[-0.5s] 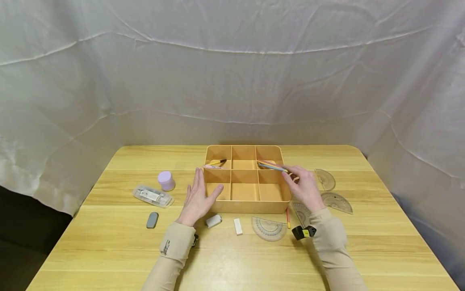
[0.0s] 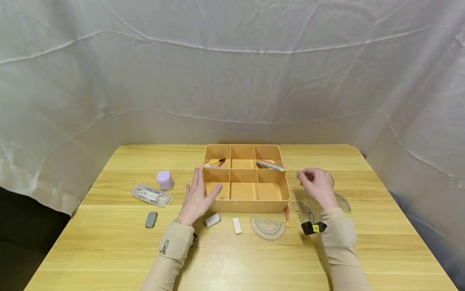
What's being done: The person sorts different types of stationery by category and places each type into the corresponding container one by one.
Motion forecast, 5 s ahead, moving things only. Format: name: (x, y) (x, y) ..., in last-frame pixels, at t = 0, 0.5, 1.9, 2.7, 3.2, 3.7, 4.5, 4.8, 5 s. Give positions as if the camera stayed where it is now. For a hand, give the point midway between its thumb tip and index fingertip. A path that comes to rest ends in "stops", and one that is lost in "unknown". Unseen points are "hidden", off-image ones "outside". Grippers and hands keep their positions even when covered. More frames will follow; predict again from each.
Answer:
coral red pen: (287, 217) (287, 217) (287, 217) (290, 215) (291, 214) (292, 203) (296, 180) (301, 168) (304, 164)
right hand: (299, 174) (295, 194) (292, 209) (291, 210) (293, 207) (294, 202) (296, 187) (298, 180) (299, 176)

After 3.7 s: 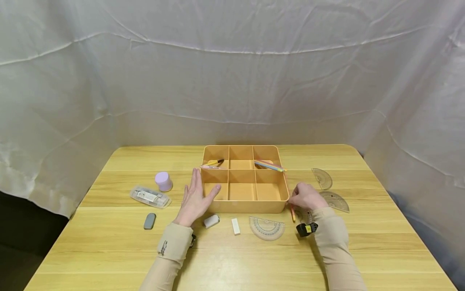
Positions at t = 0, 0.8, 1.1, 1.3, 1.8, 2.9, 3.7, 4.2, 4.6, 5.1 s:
coral red pen: (290, 203) (294, 179) (298, 168) (302, 164) (306, 156) (293, 161) (286, 165) (282, 166) (280, 165) (276, 164)
right hand: (293, 202) (294, 187) (296, 180) (297, 176) (303, 164) (299, 164) (294, 166) (292, 167) stops

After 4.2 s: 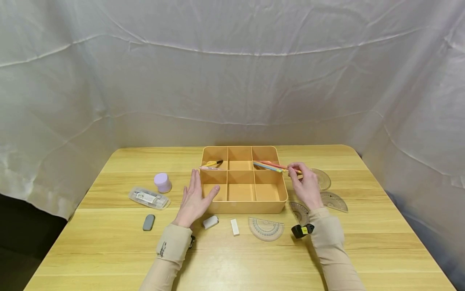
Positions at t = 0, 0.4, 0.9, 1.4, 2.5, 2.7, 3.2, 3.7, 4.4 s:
clear plastic compass case: (149, 198) (149, 198) (149, 198) (149, 198) (149, 198) (149, 198) (149, 198) (140, 195) (140, 195)
left hand: (208, 178) (208, 178) (208, 177) (208, 178) (202, 177) (194, 182) (167, 202) stops
right hand: (290, 168) (288, 168) (287, 167) (283, 175) (283, 184) stops

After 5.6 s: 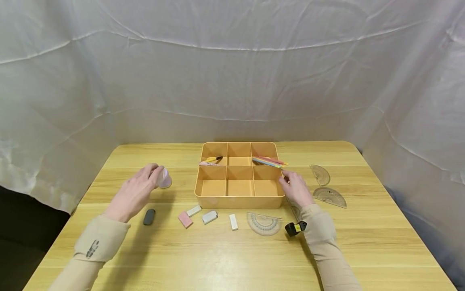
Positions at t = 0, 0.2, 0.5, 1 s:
clear plastic compass case: (159, 174) (161, 168) (168, 159) (187, 143)
left hand: (159, 177) (162, 170) (171, 160) (193, 143)

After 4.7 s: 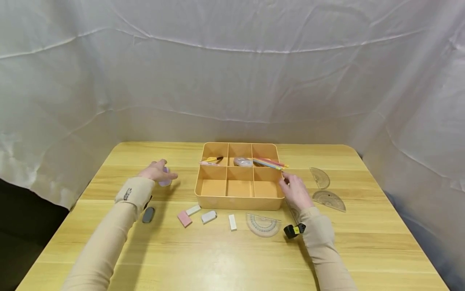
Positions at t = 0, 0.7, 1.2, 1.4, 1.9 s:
purple cylindrical pencil sharpener: (165, 177) (166, 177) (166, 176) (167, 173) (169, 159)
left hand: (172, 169) (171, 174) (170, 174) (169, 171) (173, 158)

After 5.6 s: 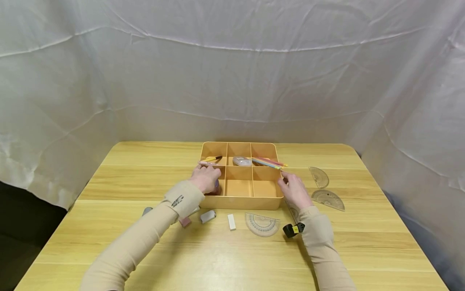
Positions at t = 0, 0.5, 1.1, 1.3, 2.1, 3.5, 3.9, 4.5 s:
left hand: (217, 183) (221, 183) (207, 170) (204, 172) (207, 175) (207, 175) unknown

